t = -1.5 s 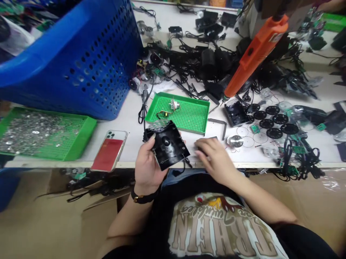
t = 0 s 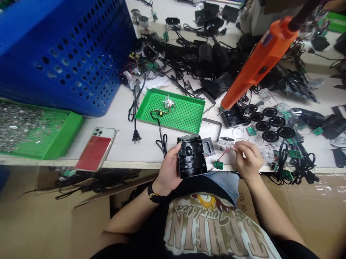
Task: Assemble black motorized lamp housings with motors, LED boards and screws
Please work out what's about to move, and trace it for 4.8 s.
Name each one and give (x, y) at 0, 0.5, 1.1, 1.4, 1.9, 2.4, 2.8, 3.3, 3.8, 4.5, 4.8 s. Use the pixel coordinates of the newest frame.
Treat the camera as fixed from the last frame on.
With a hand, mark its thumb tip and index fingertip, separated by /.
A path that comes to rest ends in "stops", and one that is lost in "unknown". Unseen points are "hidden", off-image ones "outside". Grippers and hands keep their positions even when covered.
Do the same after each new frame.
black lamp housing half with lens: (192, 156) (198, 158) (195, 156) (195, 156) (195, 156) (197, 157) (196, 158) (194, 156) (192, 154) (185, 148) (188, 150)
motor with disc and wired circuit board: (227, 143) (198, 159) (192, 155) (193, 155) (193, 155) (195, 157) (195, 158) (194, 158) (193, 156) (186, 150) (188, 152)
left hand: (183, 142)/(195, 139) (186, 141)/(197, 136) (182, 139)/(199, 139) (181, 139)/(199, 139) (182, 140)/(199, 138) (191, 142)/(201, 144) (192, 143)/(200, 146) unknown
right hand: (235, 147)/(232, 148) (208, 153)/(210, 157) (202, 147)/(204, 152) (203, 146)/(205, 151) (203, 147)/(205, 152) (205, 146)/(205, 153) (205, 148)/(205, 155) (203, 149)/(205, 158) (203, 151)/(204, 148) (220, 165)/(212, 155) (205, 161)/(199, 161)

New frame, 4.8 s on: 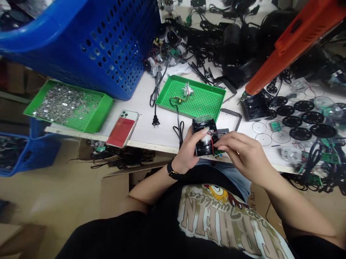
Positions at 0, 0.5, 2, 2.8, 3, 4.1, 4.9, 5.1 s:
black lamp housing half with lens: (205, 136) (205, 135) (203, 133) (198, 130) (201, 131) (199, 132) stops
motor with disc and wired circuit board: (206, 138) (206, 138) (204, 138) (197, 133) (200, 133) stops
left hand: (208, 127)/(208, 124) (208, 129)/(205, 124) (216, 147)/(207, 131) (211, 138)/(205, 124) (215, 139)/(210, 129) (203, 131)/(203, 129) (209, 138)/(197, 126) (207, 138)/(194, 126)
right hand: (222, 149)/(216, 148) (216, 147)/(211, 154) (219, 139)/(213, 138) (217, 159)/(224, 144) (221, 155)/(220, 148) (211, 156)/(209, 148) (221, 146)/(217, 139) (224, 152)/(215, 139)

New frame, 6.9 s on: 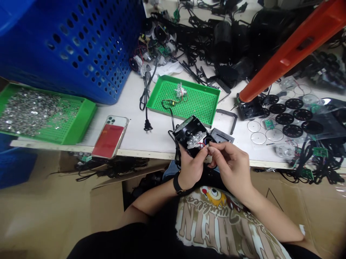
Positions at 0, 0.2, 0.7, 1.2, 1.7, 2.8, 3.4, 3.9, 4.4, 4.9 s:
black lamp housing half with lens: (192, 136) (195, 135) (192, 133) (191, 134) (193, 134) (200, 133) (200, 130) (203, 133) (198, 132) (190, 133)
motor with disc and wired circuit board: (196, 140) (196, 138) (194, 138) (193, 138) (194, 137) (200, 133) (200, 131) (203, 135) (196, 133) (190, 134)
left hand: (208, 145)/(193, 131) (209, 142)/(193, 126) (210, 142)/(192, 124) (208, 141)/(191, 124) (209, 140)/(192, 125) (213, 141)/(206, 127) (214, 139)/(206, 125) (214, 143)/(208, 129) (209, 140)/(204, 131) (202, 140)/(197, 132)
right hand: (213, 149)/(208, 149) (214, 152)/(206, 146) (219, 154)/(211, 145) (219, 153)/(210, 143) (217, 152)/(210, 143) (221, 153)/(214, 143) (220, 153)/(213, 144) (218, 146)/(215, 140) (233, 145)/(234, 135) (243, 125)/(248, 115)

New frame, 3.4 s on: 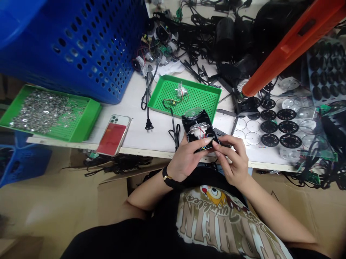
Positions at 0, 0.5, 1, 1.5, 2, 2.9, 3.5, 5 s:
black lamp housing half with lens: (199, 130) (201, 133) (196, 132) (189, 133) (189, 135) (199, 136) (193, 136) (204, 140)
motor with disc and wired circuit board: (198, 132) (201, 136) (194, 134) (188, 134) (189, 135) (199, 136) (193, 134) (204, 141)
left hand: (212, 140)/(205, 125) (212, 144)/(207, 130) (207, 141)/(203, 131) (200, 141)/(196, 132) (202, 141)/(197, 132) (213, 143)/(206, 132) (205, 141)/(199, 133) (217, 149)/(207, 131)
right hand: (219, 154)/(211, 144) (217, 147)/(214, 141) (232, 146)/(234, 136) (244, 126)/(250, 115) (264, 108)/(280, 94) (338, 122)/outside (267, 96)/(281, 87) (327, 145)/outside

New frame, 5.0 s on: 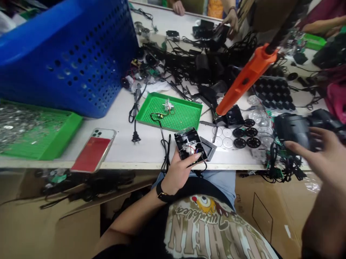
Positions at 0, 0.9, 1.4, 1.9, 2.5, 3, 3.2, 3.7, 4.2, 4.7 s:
black lamp housing half with lens: (190, 147) (183, 152) (184, 153) (185, 152) (183, 150) (183, 150) (182, 149) (181, 152) stops
black curved housing cover: (294, 132) (196, 149) (196, 150) (196, 146) (194, 145) (195, 146) (195, 145) (196, 149) stops
left hand: (201, 154)/(192, 139) (197, 161)/(187, 141) (196, 172)/(184, 139) (192, 172)/(183, 135) (190, 169)/(181, 133) (191, 170)/(181, 133) (189, 166)/(181, 133) (182, 158)/(193, 138) (181, 157)/(191, 137) (180, 161)/(195, 143)
right hand: (279, 145)/(296, 130) (191, 163)/(203, 139) (190, 162)/(202, 136) (194, 161)/(203, 133) (194, 160)/(205, 131) (193, 162)/(204, 132) (193, 164)/(205, 133) (197, 167)/(205, 136) (198, 169)/(207, 138) (195, 169)/(207, 138)

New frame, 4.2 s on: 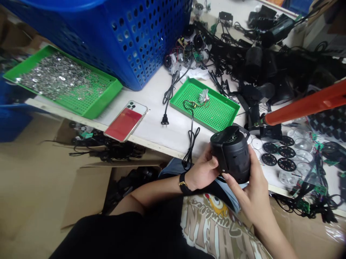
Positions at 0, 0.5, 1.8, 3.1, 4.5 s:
black lamp housing half with lens: (217, 153) (215, 151) (213, 151) (211, 144) (225, 188)
black curved housing cover: (235, 154) (231, 154) (229, 153) (223, 139) hidden
left hand: (220, 158)/(226, 138) (217, 161)/(230, 146) (221, 160)/(230, 148) (212, 145)/(219, 139) (226, 209)/(233, 176)
right hand: (225, 173)/(249, 145) (223, 172)/(245, 144) (220, 170)/(241, 143) (230, 164)/(228, 166) (229, 186)/(226, 171)

